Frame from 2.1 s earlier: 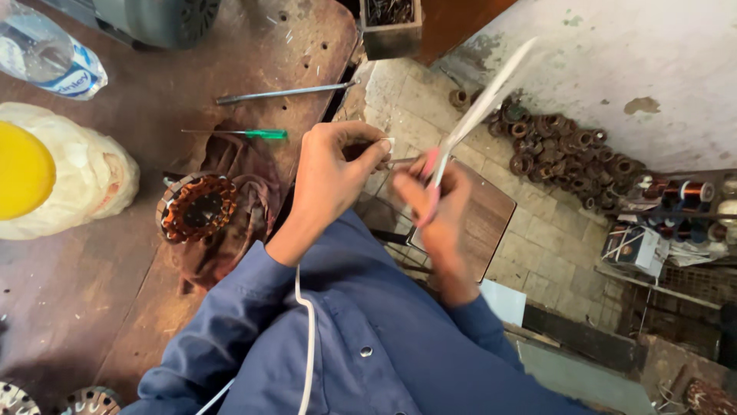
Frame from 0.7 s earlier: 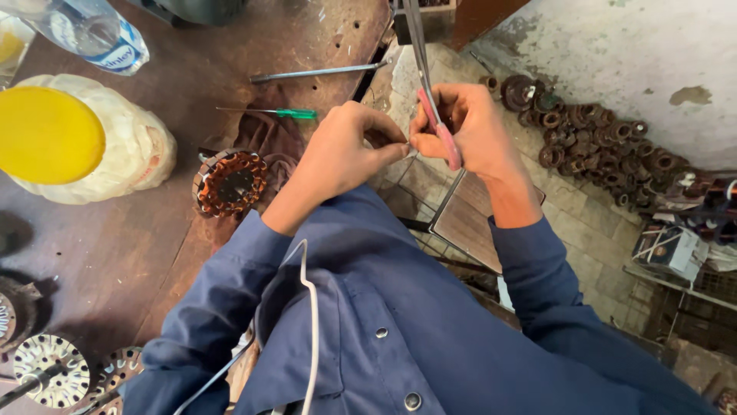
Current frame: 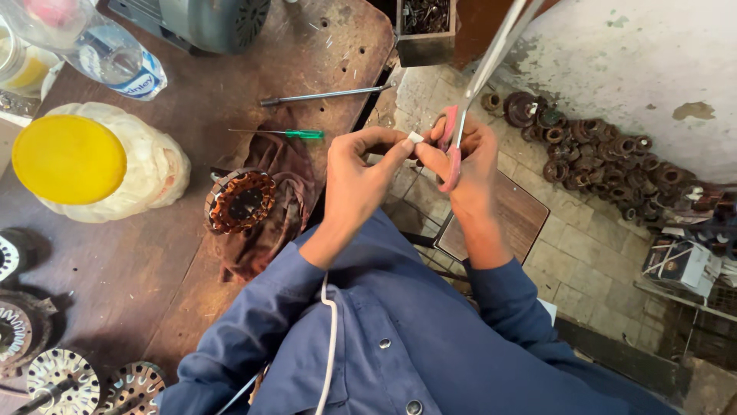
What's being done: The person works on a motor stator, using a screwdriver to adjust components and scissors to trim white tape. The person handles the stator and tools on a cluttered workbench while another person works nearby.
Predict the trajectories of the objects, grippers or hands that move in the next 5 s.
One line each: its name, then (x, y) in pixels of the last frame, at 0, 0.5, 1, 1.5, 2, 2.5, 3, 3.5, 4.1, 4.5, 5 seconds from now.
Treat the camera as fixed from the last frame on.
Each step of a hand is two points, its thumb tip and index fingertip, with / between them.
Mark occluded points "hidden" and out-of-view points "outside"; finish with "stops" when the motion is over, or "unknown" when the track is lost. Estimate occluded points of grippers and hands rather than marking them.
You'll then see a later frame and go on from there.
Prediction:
pink-handled scissors: (466, 101) (441, 110) (399, 150) (402, 149) (400, 150) (398, 149) (398, 146) (416, 139) (453, 85) (439, 80) (358, 134)
small white tape piece: (415, 138) (401, 133) (392, 103) (393, 103) (391, 103) (390, 103) (388, 103) (387, 108) (386, 132) (368, 117) (330, 90)
left hand: (407, 145)/(409, 143) (396, 132)/(393, 128) (387, 107)/(388, 106) (387, 105)/(388, 104) (386, 104)/(385, 102) (386, 105)/(384, 102) (384, 104)/(383, 103) (385, 107)/(383, 107) (385, 145)/(383, 132) (362, 117)/(359, 112) (328, 91)/(325, 95)
right hand: (417, 149)/(435, 137) (412, 164)/(419, 151) (381, 209)/(389, 196) (380, 206)/(393, 203) (379, 206)/(396, 207) (378, 207)/(396, 208) (379, 206)/(396, 208) (385, 186)/(397, 181) (399, 128)/(416, 120) (384, 130)/(397, 121) (358, 200)/(361, 181)

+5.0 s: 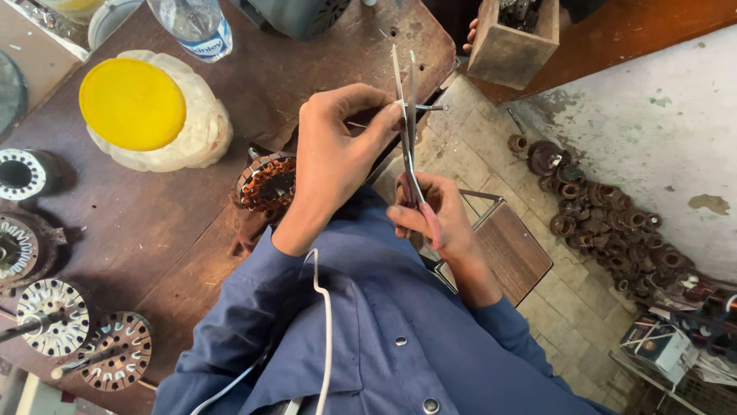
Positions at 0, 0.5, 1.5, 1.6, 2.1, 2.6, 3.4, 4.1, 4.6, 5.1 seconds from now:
pink-handled scissors: (408, 150) (406, 151) (407, 152) (407, 152) (478, 113) (379, 116) (356, 103) stops
small white tape piece: (401, 105) (397, 106) (398, 108) (399, 108) (407, 114) (343, 115) (297, 143) (305, 154) (294, 152) (289, 158)
left hand: (399, 106)/(394, 108) (395, 106)/(388, 106) (395, 108)/(388, 108) (397, 108)/(389, 109) (401, 116)/(406, 116) (340, 116)/(346, 116) (302, 149)/(293, 141) (231, 208)/(218, 208) (296, 165)/(275, 141) (293, 171)/(272, 153)
right hand: (389, 212)/(395, 194) (385, 211)/(394, 200) (384, 213)/(395, 204) (384, 212)/(395, 203) (413, 159)/(430, 146) (368, 151)/(390, 156) (316, 140)/(311, 120) (307, 148)/(305, 143) (300, 149)/(295, 141) (296, 155)/(297, 150)

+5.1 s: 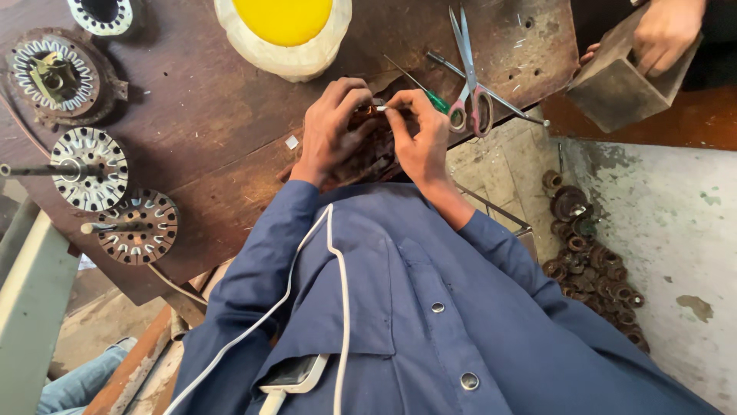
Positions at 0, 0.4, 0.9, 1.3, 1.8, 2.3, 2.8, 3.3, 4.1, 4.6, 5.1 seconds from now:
left hand: (375, 123)/(367, 97) (376, 121)/(367, 98) (376, 121)/(367, 97) (376, 122)/(367, 97) (377, 117)/(367, 92) (355, 122)/(359, 107) (361, 120)/(354, 104) (362, 124)/(366, 114) (366, 122)/(368, 113) stops
right hand: (389, 108)/(393, 104) (394, 107)/(396, 105) (390, 106)/(392, 98) (390, 107)/(393, 102) (383, 110)/(386, 106) (378, 116)/(378, 107) (376, 118)/(375, 110) (378, 115)/(375, 108) (385, 119)/(375, 107) (385, 112)/(376, 104) (386, 109)/(380, 103)

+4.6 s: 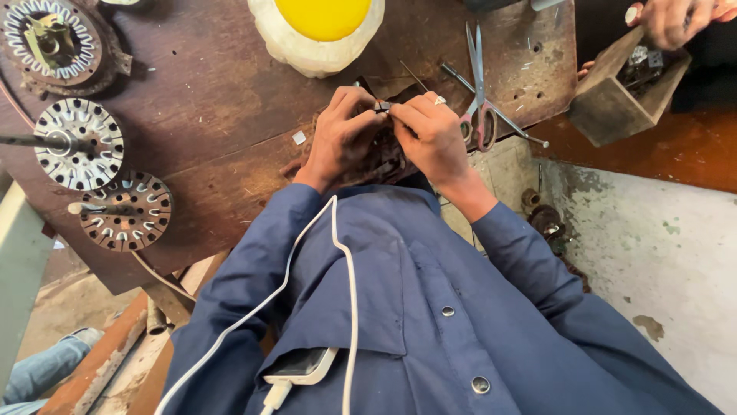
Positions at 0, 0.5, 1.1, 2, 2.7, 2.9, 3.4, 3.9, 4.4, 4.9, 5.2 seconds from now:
small white tape piece: (385, 110) (386, 108) (387, 105) (391, 107) (390, 107) (390, 112) (372, 116) (374, 121) (369, 125) (367, 120) (371, 118)
copper-wound motor stator: (379, 120) (382, 121) (382, 118) (383, 120) (381, 119) (379, 120) (368, 122) (367, 126) stops
left hand: (379, 127)/(381, 118) (379, 126)/(383, 116) (384, 123)/(384, 111) (386, 124)/(381, 111) (387, 124)/(392, 92) (382, 124)/(384, 92) (360, 120)/(357, 103) (363, 125)/(361, 107) stops
right hand: (398, 118)/(391, 109) (399, 115)/(395, 108) (398, 116)/(392, 109) (401, 117)/(393, 108) (398, 115)/(396, 111) (394, 119)/(397, 98) (385, 120)/(382, 105) (385, 123)/(383, 108) (375, 129)/(375, 115) (368, 127)/(372, 110) (371, 123)/(377, 111)

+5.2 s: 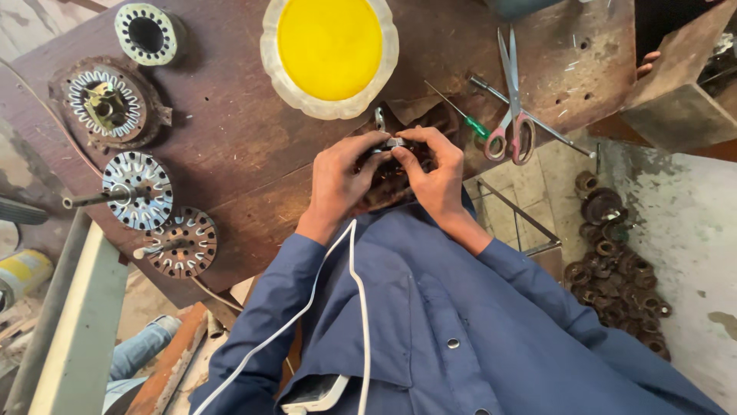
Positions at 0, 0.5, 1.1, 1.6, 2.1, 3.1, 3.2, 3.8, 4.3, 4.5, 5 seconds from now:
small white tape piece: (395, 144) (397, 146) (409, 142) (417, 137) (424, 137) (406, 142) (405, 143) (400, 142) (408, 143) (418, 137) (434, 124)
copper-wound motor stator: (388, 154) (386, 155) (397, 154) (406, 155) (410, 156) (395, 160) (395, 160) (391, 155) (400, 155) (409, 156) (419, 154)
left hand: (384, 156)/(383, 136) (384, 158)/(385, 135) (399, 158)/(401, 130) (411, 152)/(414, 123) (419, 145)/(419, 120) (397, 149)/(389, 128) (395, 149)/(388, 130) (394, 154)/(389, 133) (399, 152)/(394, 131) (409, 148)/(405, 125) (429, 131)/(429, 115)
right hand: (396, 149)/(401, 136) (398, 151)/(405, 136) (417, 151)/(414, 145) (423, 146)/(427, 142) (427, 137)/(440, 131) (406, 146)/(410, 126) (406, 147)/(409, 127) (403, 147)/(407, 130) (411, 146)/(417, 132) (423, 141)/(429, 138) (436, 128)/(445, 122)

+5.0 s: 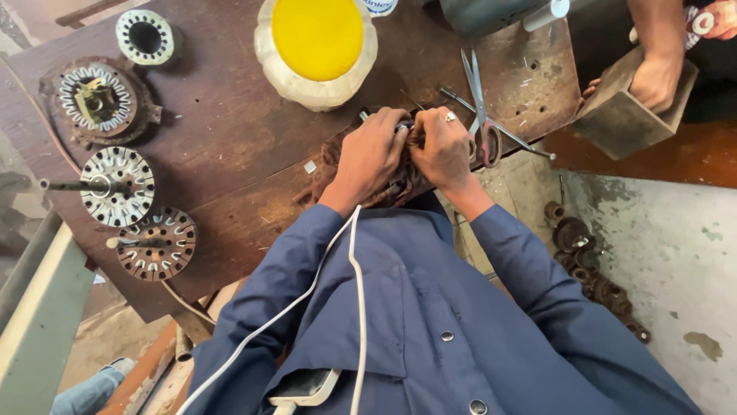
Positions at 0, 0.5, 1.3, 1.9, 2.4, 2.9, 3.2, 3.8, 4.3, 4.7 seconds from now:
pink-handled scissors: (480, 116) (480, 116) (480, 116) (480, 116) (477, 117) (462, 171) (434, 171) stops
small white tape piece: (410, 127) (449, 130) (414, 134) (413, 131) (411, 128) (421, 125) (424, 119) stops
left hand: (406, 130)/(406, 116) (399, 132)/(400, 122) (407, 144)/(403, 126) (407, 130)/(403, 126) (416, 134)/(411, 121) (422, 129)/(419, 118) stops
right hand: (412, 132)/(420, 124) (457, 134)/(453, 117) (419, 133)/(420, 126) (435, 143)/(432, 135) (460, 145)/(480, 144) (457, 224)/(447, 195) (417, 221)/(429, 204) (412, 218)/(430, 208) stops

